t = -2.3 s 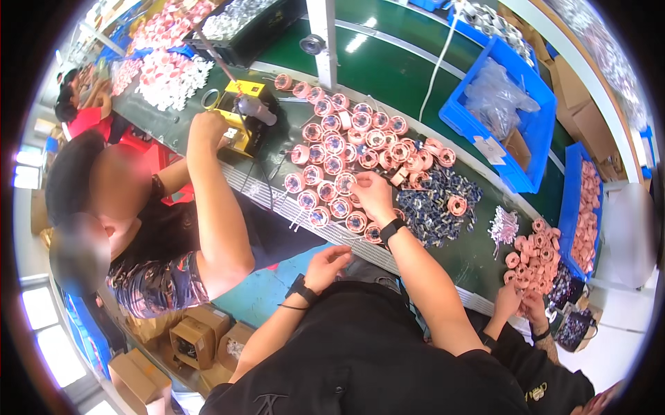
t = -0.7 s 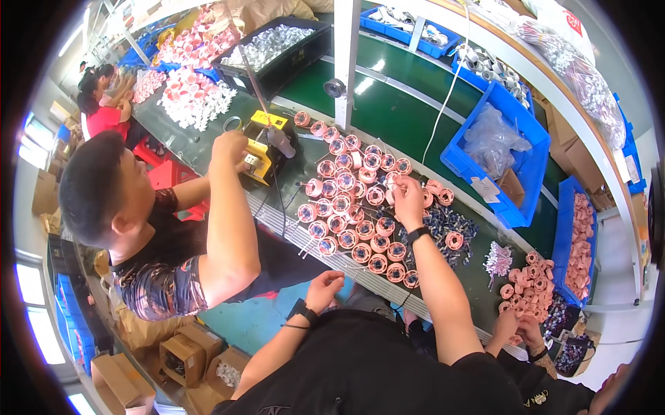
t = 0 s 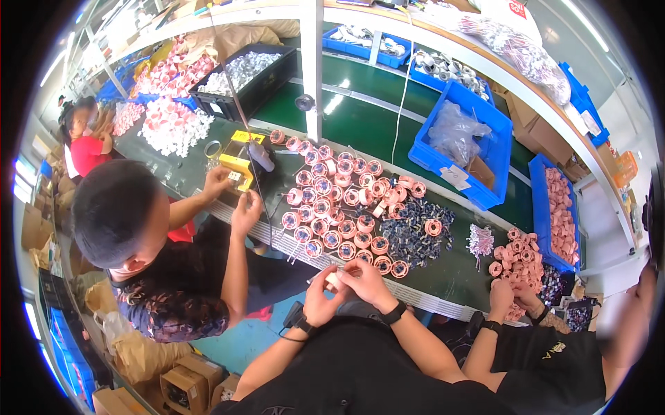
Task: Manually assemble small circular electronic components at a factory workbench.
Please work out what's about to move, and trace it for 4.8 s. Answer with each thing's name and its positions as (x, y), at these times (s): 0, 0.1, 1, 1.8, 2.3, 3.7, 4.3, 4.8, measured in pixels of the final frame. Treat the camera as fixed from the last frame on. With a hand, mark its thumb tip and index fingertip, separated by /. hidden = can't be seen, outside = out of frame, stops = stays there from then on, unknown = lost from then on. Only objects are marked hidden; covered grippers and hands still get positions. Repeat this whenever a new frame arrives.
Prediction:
pink round housing with circuit board: (336, 281) (336, 292) (318, 302) (316, 307) (319, 298) (328, 291) (334, 265) (335, 224)
left hand: (344, 291)/(335, 267) (342, 298)/(336, 273) (304, 283)/(329, 289) (306, 290)/(322, 286) (309, 290)/(314, 279) (329, 294)/(326, 275) (333, 268)/(329, 257) (327, 268)/(325, 264)
right hand: (343, 272)/(344, 270) (344, 273)/(348, 265) (342, 301)/(343, 305) (337, 299)/(339, 295) (337, 295)/(332, 287) (338, 291)/(338, 278) (342, 263)/(343, 256) (338, 224)/(342, 222)

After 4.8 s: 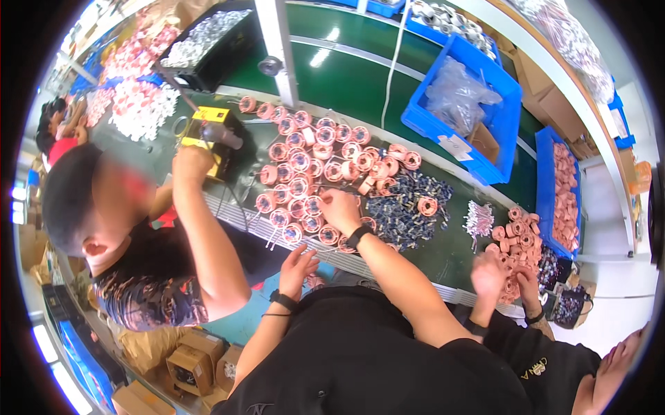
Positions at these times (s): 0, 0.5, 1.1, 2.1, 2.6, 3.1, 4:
pink round housing with circuit board: (427, 206) (410, 204) (386, 201) (301, 309) (297, 309) (307, 310) (310, 305)
left hand: (309, 253)/(308, 246) (310, 257)/(313, 250) (312, 266)/(316, 256) (299, 308)/(308, 290) (286, 285)/(309, 288) (301, 286)/(317, 289) (301, 295)/(313, 279)
right hand: (320, 202)/(324, 199) (408, 194)/(423, 182) (384, 207)/(392, 195) (325, 301)/(322, 297) (319, 318)/(322, 316) (318, 318)/(323, 313) (323, 299)/(319, 290)

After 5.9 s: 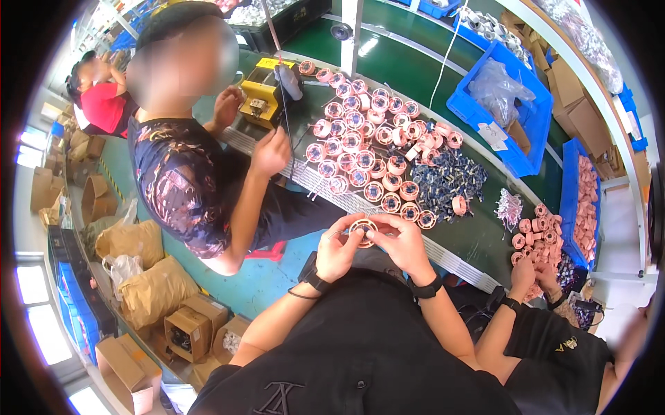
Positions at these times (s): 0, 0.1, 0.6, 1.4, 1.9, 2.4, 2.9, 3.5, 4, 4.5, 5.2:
pink round housing with circuit board: (363, 232) (365, 226) (376, 131) hidden hidden hidden hidden hidden hidden hidden hidden
pink round housing with circuit board: (459, 205) (459, 205) (459, 205) (459, 205) (458, 205) (392, 196) (343, 232) (348, 233) (349, 236) (350, 242) (358, 243)
left hand: (362, 232)/(363, 215) (362, 228)/(357, 208) (339, 235)/(342, 231) (331, 240)/(335, 239) (336, 241)/(340, 240) (346, 223)/(358, 221) (327, 210)/(351, 212) (336, 216)/(352, 213) (339, 217)/(352, 218) (343, 219)/(357, 226) (353, 221)/(367, 224)
right hand: (372, 234)/(372, 220) (373, 226)/(374, 212) (380, 131)/(384, 130) (397, 118)/(398, 122) (455, 208)/(464, 202) (391, 210)/(399, 206) (359, 227)/(362, 210) (365, 229)/(362, 222) (363, 239)/(370, 241) (359, 249)/(367, 247) (363, 240)/(368, 234)

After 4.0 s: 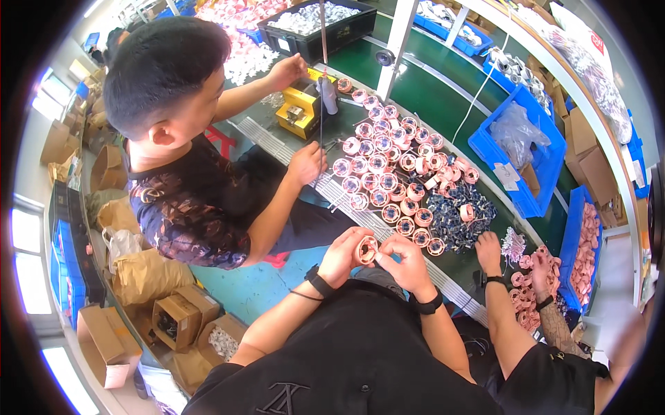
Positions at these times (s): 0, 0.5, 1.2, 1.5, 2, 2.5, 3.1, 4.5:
left hand: (358, 231)/(371, 234) (362, 234)/(373, 242) (371, 237)/(383, 242) (358, 227)/(371, 227) (363, 229)/(373, 227) (366, 229)/(374, 226) (360, 230)/(371, 230) (370, 245)/(370, 230)
right hand: (379, 255)/(384, 258) (374, 263)/(382, 263) (378, 255)/(383, 250) (389, 246)/(392, 237) (390, 245)/(394, 243) (390, 238)/(390, 235) (380, 242)/(381, 236) (380, 243)/(382, 231)

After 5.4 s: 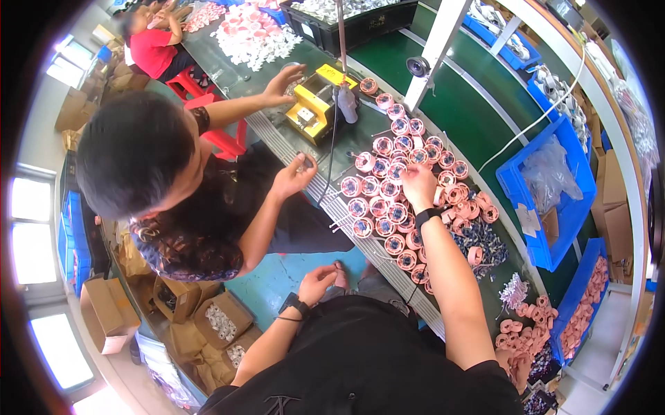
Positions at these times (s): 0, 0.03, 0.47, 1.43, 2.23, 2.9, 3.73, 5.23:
pink round housing with circuit board: (475, 255) (475, 255) (475, 255) (477, 253) (348, 283) (354, 294) (340, 283) (345, 287)
left hand: (336, 273)/(336, 266) (334, 274)/(334, 268) (330, 273)/(331, 270) (334, 268)/(335, 265) (339, 259)/(361, 256) (357, 287)/(372, 274) (332, 255)/(355, 260) (337, 264)/(354, 258)
right hand: (403, 171)/(408, 170) (403, 172)/(408, 171) (414, 175)/(417, 175) (466, 259)/(483, 250) (362, 284)/(374, 260) (376, 278)/(374, 276) (365, 288)/(371, 287) (360, 285)/(366, 288)

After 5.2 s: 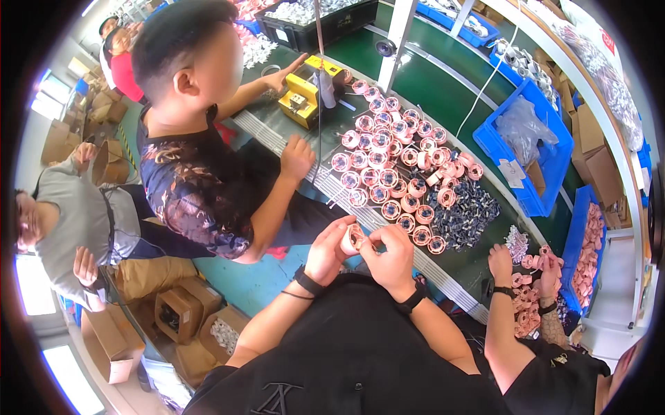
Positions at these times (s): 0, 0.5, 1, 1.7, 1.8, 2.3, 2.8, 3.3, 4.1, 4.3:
pink round housing with circuit board: (353, 239) (351, 238) (360, 247) (357, 248) (358, 247) (362, 247) (372, 246) (378, 234) (410, 160) (399, 138)
left hand: (341, 225)/(356, 219) (342, 228)/(353, 224) (350, 237)/(360, 233) (351, 236)/(364, 229) (351, 238)/(363, 231) (351, 237)/(366, 219) (370, 247)/(374, 228) (376, 235)/(378, 218) (348, 234)/(347, 226) (348, 233)/(348, 227)
right hand: (366, 241)/(373, 242) (374, 240)/(379, 230) (368, 247)/(367, 238) (365, 250)/(369, 241) (364, 251)/(369, 242) (365, 249)/(372, 233) (378, 245)/(381, 230) (384, 233)/(386, 221) (414, 160)/(416, 161) (403, 136)/(406, 137)

